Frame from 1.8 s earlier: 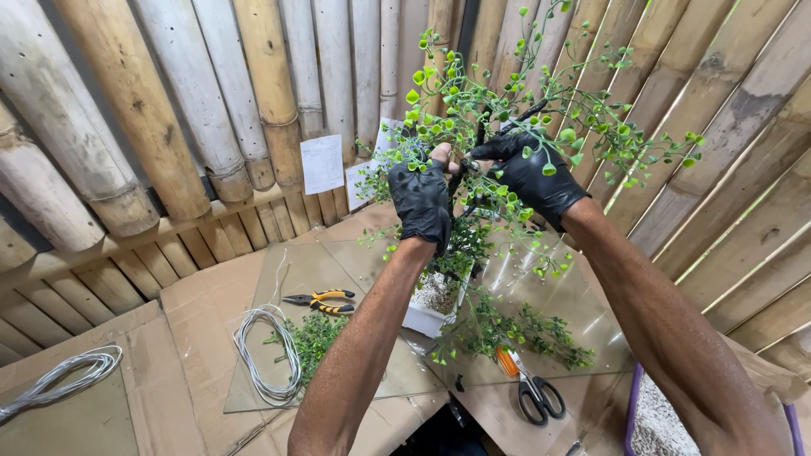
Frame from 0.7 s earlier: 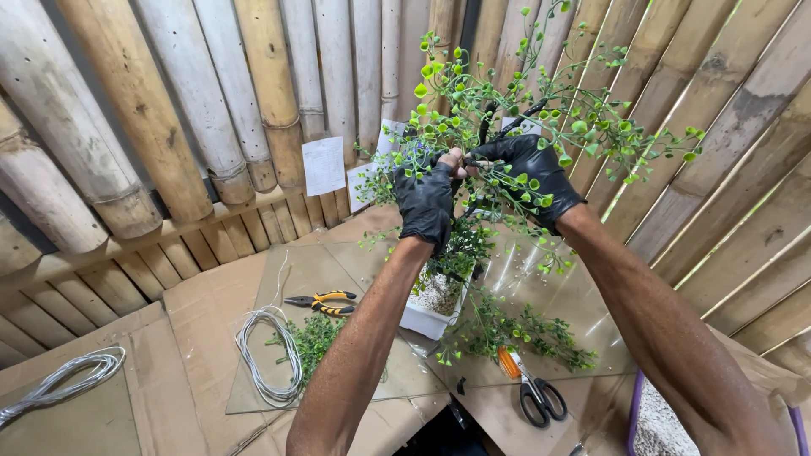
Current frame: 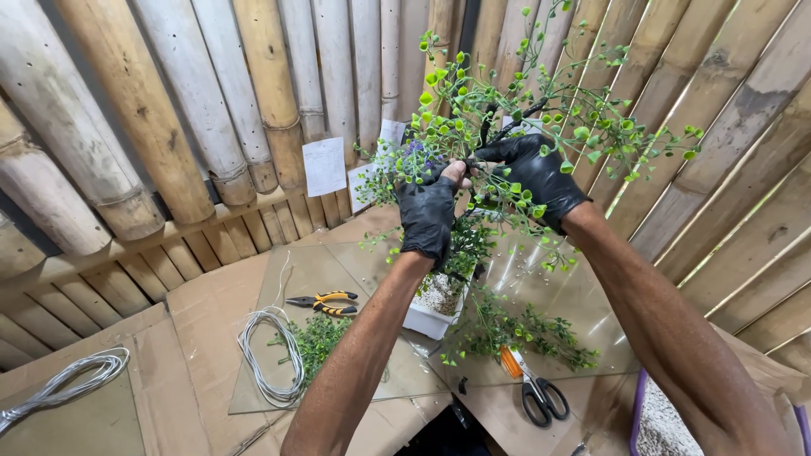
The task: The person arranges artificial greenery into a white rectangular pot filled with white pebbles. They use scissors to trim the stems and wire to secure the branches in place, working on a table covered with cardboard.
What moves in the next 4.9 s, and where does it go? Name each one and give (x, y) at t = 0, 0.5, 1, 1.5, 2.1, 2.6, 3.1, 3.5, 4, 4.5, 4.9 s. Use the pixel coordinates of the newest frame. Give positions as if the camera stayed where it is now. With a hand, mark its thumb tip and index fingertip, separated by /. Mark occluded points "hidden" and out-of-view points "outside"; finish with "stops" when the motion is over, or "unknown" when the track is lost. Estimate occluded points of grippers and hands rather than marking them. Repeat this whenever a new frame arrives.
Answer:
dark green artificial sprigs: (555, 339) (555, 339) (555, 339) (555, 339) (555, 339) (555, 339) (555, 339) (555, 339) (555, 339) (550, 333) (564, 318)
left hand: (465, 157)/(463, 161) (463, 218)/(461, 207) (370, 361)/(379, 366) (328, 419)/(327, 416) (327, 427)/(324, 421) (328, 424)/(325, 420) (329, 427)/(325, 423) stops
right hand: (482, 173)/(475, 152) (519, 178)/(504, 162) (575, 268)/(568, 255) (561, 351)/(559, 339) (504, 374)/(510, 385) (499, 356)/(498, 344) (588, 376)/(571, 351) (563, 356)/(562, 354) (561, 332)/(563, 321) (572, 356)/(572, 342) (571, 332)/(575, 327)

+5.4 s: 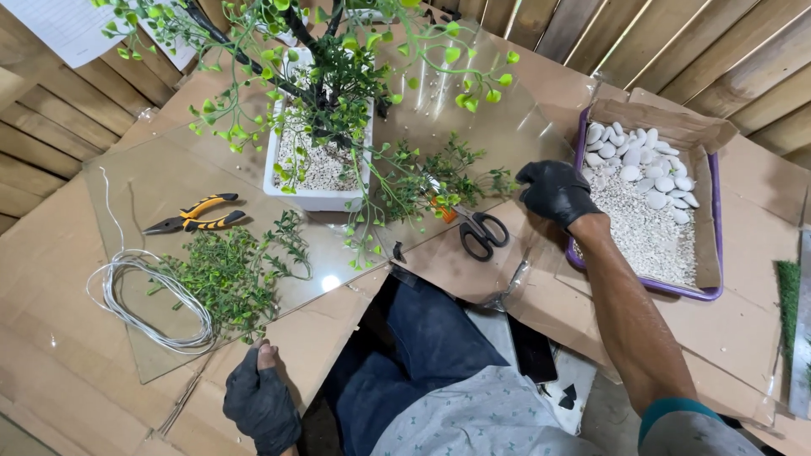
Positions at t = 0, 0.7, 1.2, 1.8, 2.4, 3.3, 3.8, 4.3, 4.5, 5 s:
bunch of light green artificial sprigs: (228, 279) (228, 279) (228, 279) (228, 279) (228, 279) (228, 279) (228, 279) (240, 279) (230, 271) (214, 268)
dark green artificial sprigs: (497, 180) (467, 174) (424, 180) (447, 167) (494, 152) (502, 170) stops
left hand: (267, 352)/(260, 347) (267, 354)/(259, 347) (267, 354)/(260, 347) (265, 354)/(257, 347) (268, 353)/(259, 346) (251, 345)/(244, 341) (223, 240)/(221, 230) (221, 221)/(219, 211) (197, 206)/(190, 194) (174, 211)/(167, 200)
right hand: (519, 187)/(517, 172) (485, 163)/(480, 158) (450, 198)/(433, 170) (467, 157)/(458, 146) (474, 198)/(460, 171) (417, 228)/(422, 224) (405, 232)/(411, 229) (400, 241)/(402, 232) (401, 243)/(404, 234) (391, 253)/(395, 241)

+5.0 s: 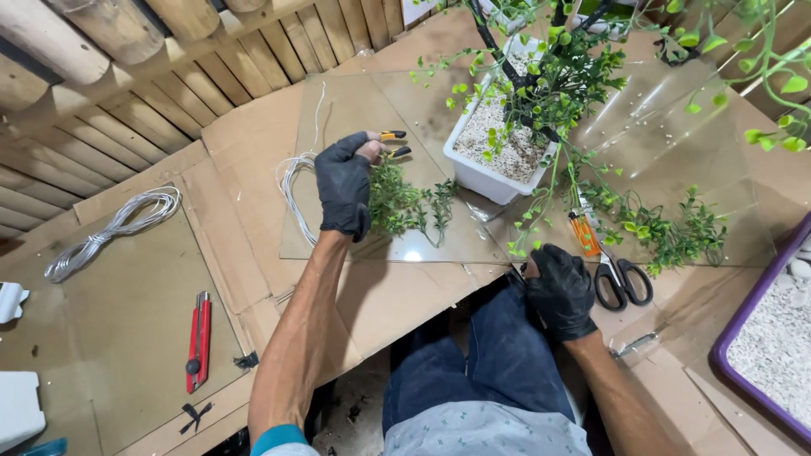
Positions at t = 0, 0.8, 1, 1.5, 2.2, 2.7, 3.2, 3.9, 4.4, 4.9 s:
round-leaf artificial sprig: hidden hidden hidden hidden (398, 182) (400, 176) (401, 201) (414, 236) (436, 257) (443, 278)
bunch of light green artificial sprigs: (395, 200) (387, 195) (379, 200) (383, 224) (390, 221) (380, 234) stops
left hand: (380, 141)/(378, 131) (363, 135)/(362, 128) (360, 140)/(358, 132) (395, 168)/(389, 154) (383, 207)/(377, 189) (386, 204)/(366, 172) (391, 213)/(395, 182) (392, 203)/(392, 194) (408, 222)/(386, 184) (434, 282)/(468, 245)
right hand: (524, 260)/(533, 251) (400, 227)/(408, 221) (409, 217)/(414, 207) (395, 189)/(403, 171) (402, 189)/(400, 183) (423, 169)/(413, 162) (418, 220)/(411, 195) (423, 258)/(417, 236) (451, 263)/(445, 233) (446, 279)/(442, 253)

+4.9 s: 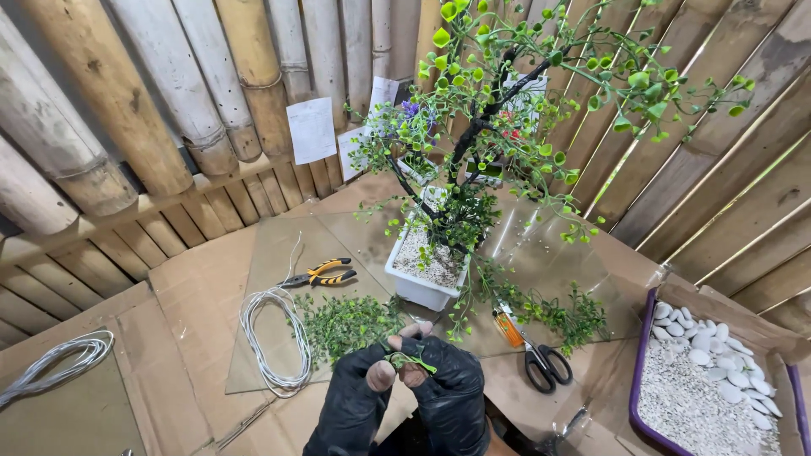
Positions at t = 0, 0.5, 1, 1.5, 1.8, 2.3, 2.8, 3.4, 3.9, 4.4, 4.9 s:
round-leaf artificial sprig: (400, 358) (405, 332) (420, 328) (435, 316) (445, 317) (466, 284) (467, 287) (456, 208) (445, 101) (439, 91) (405, 106)
left hand: (394, 360)/(416, 332) (386, 325)/(401, 315) (405, 321)/(411, 310) (422, 311)/(420, 296) (427, 306)/(433, 307) (478, 327)/(468, 295) (468, 300)/(473, 292) (481, 226)/(480, 244) (470, 133)/(471, 125) (481, 105)/(469, 107) (449, 128)/(440, 132)
right hand: (403, 358)/(398, 336) (430, 350)/(437, 312) (459, 347)/(467, 316) (472, 333)/(483, 316) (472, 327)/(478, 315) (503, 297)/(503, 294) (503, 296)/(500, 291) (564, 251)/(568, 240) (603, 159)/(594, 153) (546, 124)/(531, 105) (552, 122)/(540, 118)

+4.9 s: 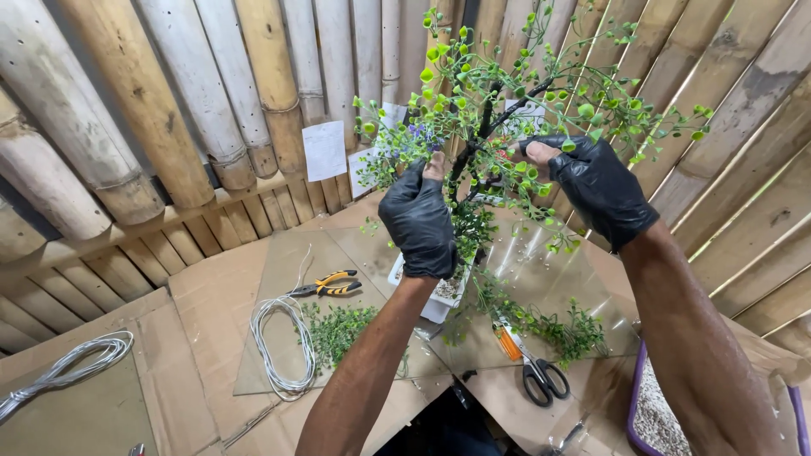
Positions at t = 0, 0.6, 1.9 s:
round-leaf artificial sprig: (405, 129) (441, 119) (439, 111)
left hand: (444, 149)/(437, 153) (472, 137)/(468, 146) (466, 132)/(467, 141)
right hand: (537, 145)/(527, 141) (531, 145)/(523, 140) (511, 160)/(493, 143)

